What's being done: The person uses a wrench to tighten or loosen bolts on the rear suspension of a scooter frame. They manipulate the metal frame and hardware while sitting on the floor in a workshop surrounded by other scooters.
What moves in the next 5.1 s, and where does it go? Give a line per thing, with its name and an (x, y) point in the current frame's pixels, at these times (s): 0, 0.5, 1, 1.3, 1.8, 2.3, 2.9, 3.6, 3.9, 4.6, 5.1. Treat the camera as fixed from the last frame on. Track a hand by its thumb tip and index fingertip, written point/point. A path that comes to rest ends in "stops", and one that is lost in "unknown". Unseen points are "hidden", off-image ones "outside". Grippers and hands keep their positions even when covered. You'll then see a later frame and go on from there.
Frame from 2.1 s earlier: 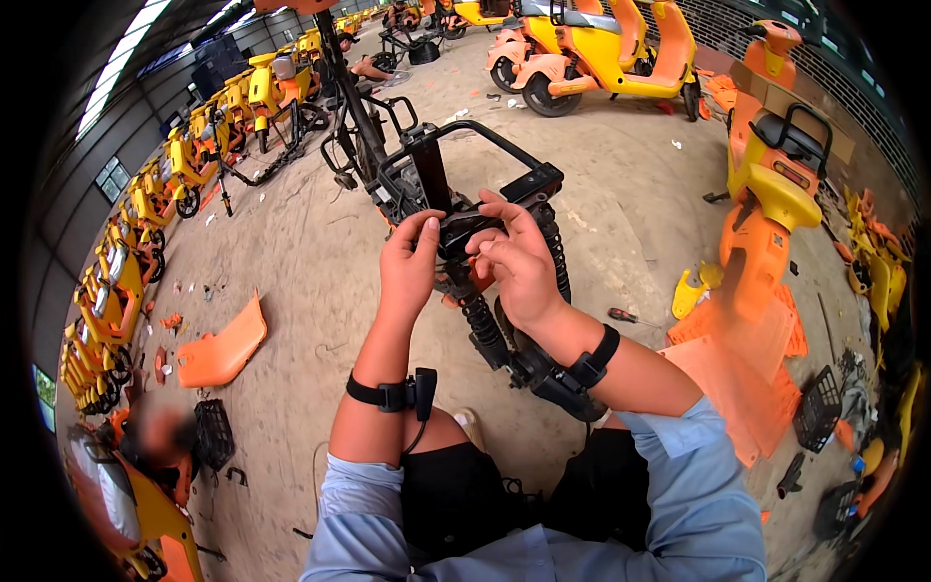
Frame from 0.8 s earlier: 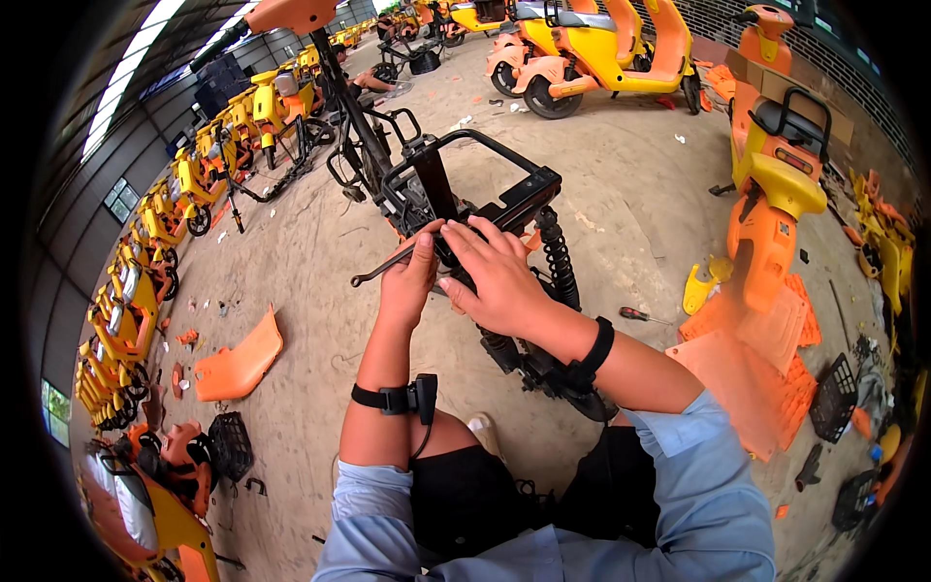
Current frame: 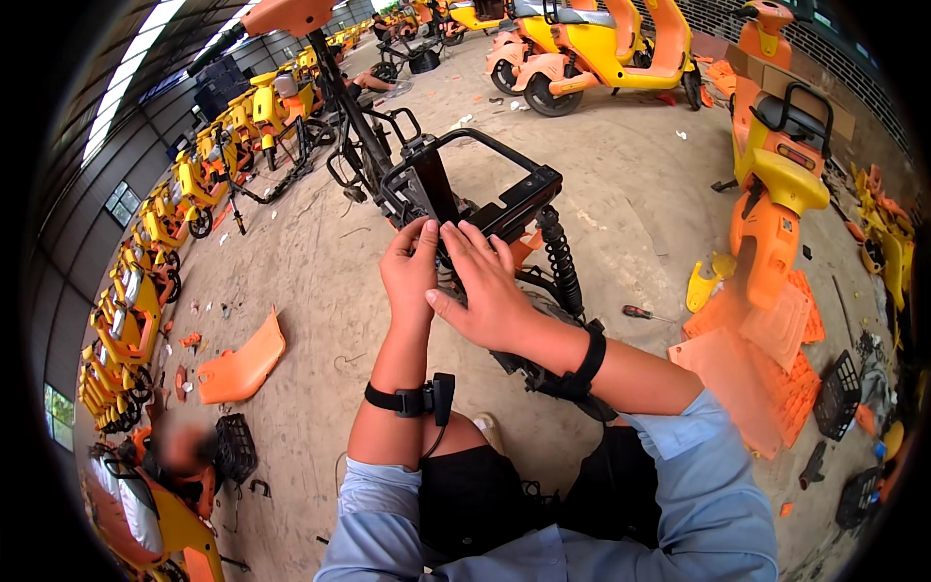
dark metal offset ring wrench: (438, 216) (463, 190) (475, 191) (471, 220) (463, 268) (431, 282) (417, 279) (416, 275) (414, 276) (416, 276) (395, 268)
left hand: (430, 223)/(428, 222) (441, 228)/(443, 217) (439, 230)/(448, 222) (438, 233)/(444, 226) (434, 246)/(439, 227) (437, 246)/(441, 224) (446, 248)/(442, 227) (447, 249)/(442, 228) (443, 246)/(440, 226) (443, 248)/(435, 228) (426, 243)/(431, 233)
right hand: (430, 298)/(449, 227) (454, 273)/(468, 230) (486, 227)/(472, 206) (480, 243)/(465, 225) (449, 332)/(435, 314) (446, 345)/(438, 330) (448, 339)/(441, 320) (470, 271)/(456, 227) (470, 285)/(447, 234) (472, 274)/(454, 229) (474, 273)/(453, 230)

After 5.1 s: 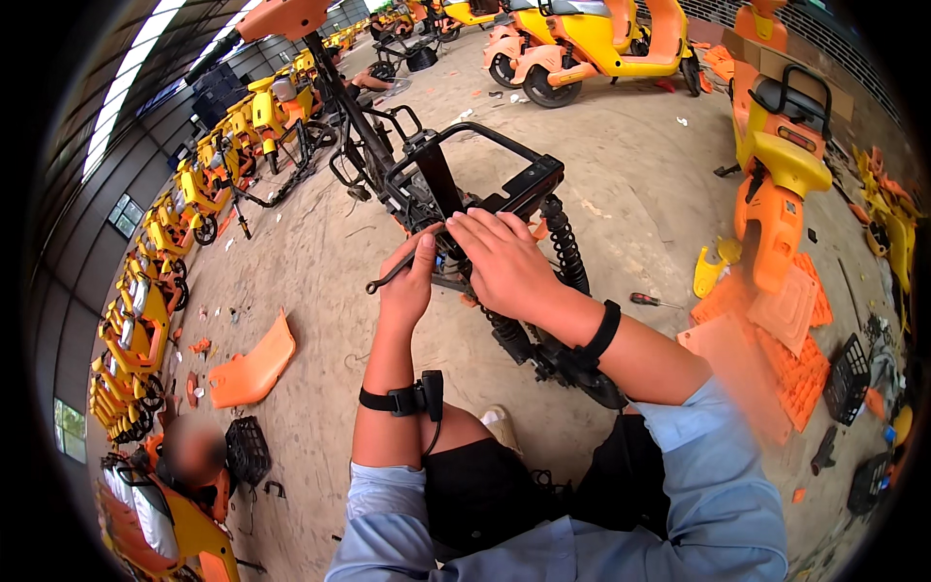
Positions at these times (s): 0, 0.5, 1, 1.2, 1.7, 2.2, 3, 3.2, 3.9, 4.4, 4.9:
dark metal offset ring wrench: (402, 262) (427, 227) (432, 224) (431, 229) (478, 188) (468, 209) (462, 266) (435, 276) (423, 270) (401, 247) (400, 243)
left hand: (431, 236)/(436, 226) (416, 220)/(433, 229) (426, 229)/(423, 214) (424, 231)/(423, 216) (443, 232)/(451, 222) (444, 229)/(454, 220) (406, 232)/(418, 228) (410, 235)/(416, 229) (442, 247)/(432, 236) (371, 232)/(385, 244) (366, 230)/(394, 253)
right hand: (480, 263)/(458, 222) (474, 269)/(452, 227) (472, 273)/(453, 227) (474, 279)/(456, 230) (477, 291)/(461, 256) (484, 231)/(481, 210) (459, 330)/(446, 321) (456, 339)/(451, 338) (470, 286)/(454, 277) (477, 273)/(465, 222) (480, 276)/(464, 224)

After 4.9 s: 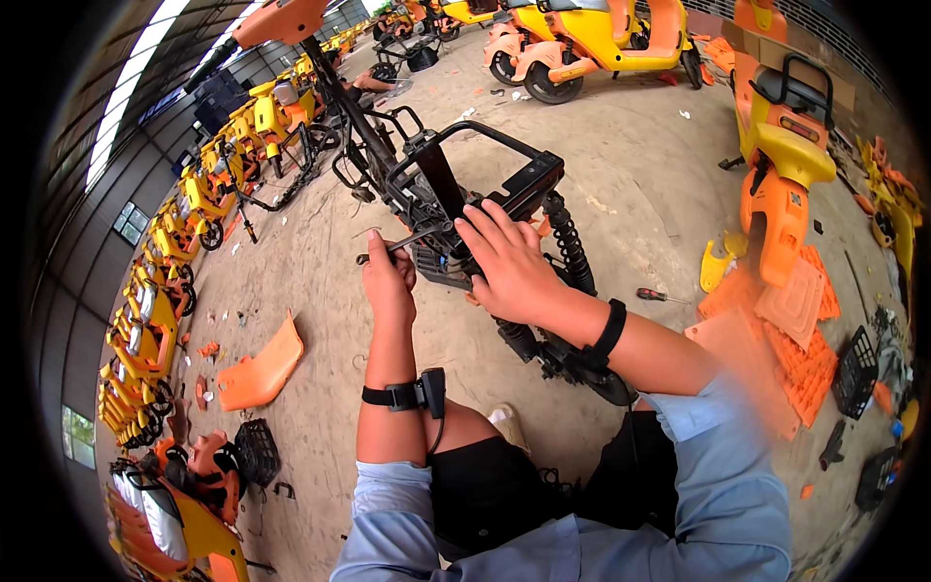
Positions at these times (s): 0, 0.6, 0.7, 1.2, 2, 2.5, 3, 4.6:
dark metal offset ring wrench: (403, 243) (431, 238) (448, 234) (475, 205) (463, 209) (465, 210) hidden hidden
left hand: (368, 231)/(397, 254) (412, 251)/(419, 239) (451, 252)/(440, 234) (438, 236)/(429, 226) (444, 241)/(448, 222) (438, 245)/(443, 226) (447, 244)/(440, 220) (439, 245)/(442, 225)
right hand: (483, 275)/(466, 222) (440, 252)/(446, 220) (448, 231)/(448, 222) (510, 214)/(483, 203) (496, 200)/(472, 200) (488, 202)/(477, 203) (474, 265)/(472, 244) (484, 259)/(484, 240)

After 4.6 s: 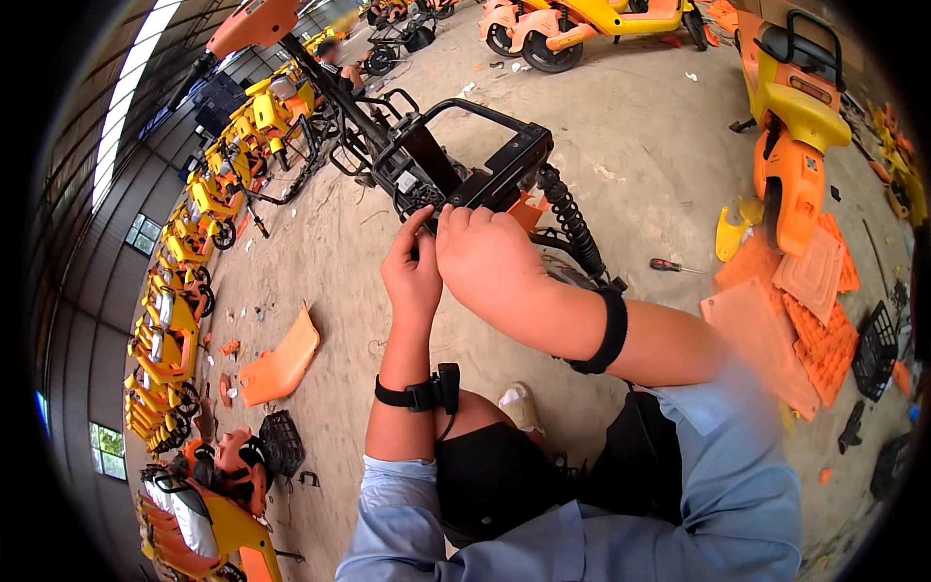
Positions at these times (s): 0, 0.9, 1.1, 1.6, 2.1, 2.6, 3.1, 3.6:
dark metal offset ring wrench: hidden (442, 196) (441, 198) (445, 201) (445, 201) (441, 206) (443, 206) (437, 170)
left hand: (426, 233)/(427, 212) (424, 233)/(426, 212) (422, 232)/(426, 212) (442, 232)/(426, 211) (452, 241)/(422, 214) (454, 238)/(425, 210) (458, 237)/(430, 206) (389, 234)/(402, 215)
right hand: (467, 247)/(465, 227) (486, 184)/(456, 183) (475, 188)/(465, 187) (448, 218)/(469, 190) (460, 225)/(467, 190) (463, 218)/(467, 190) (464, 217)/(468, 196) (458, 175)/(452, 169)

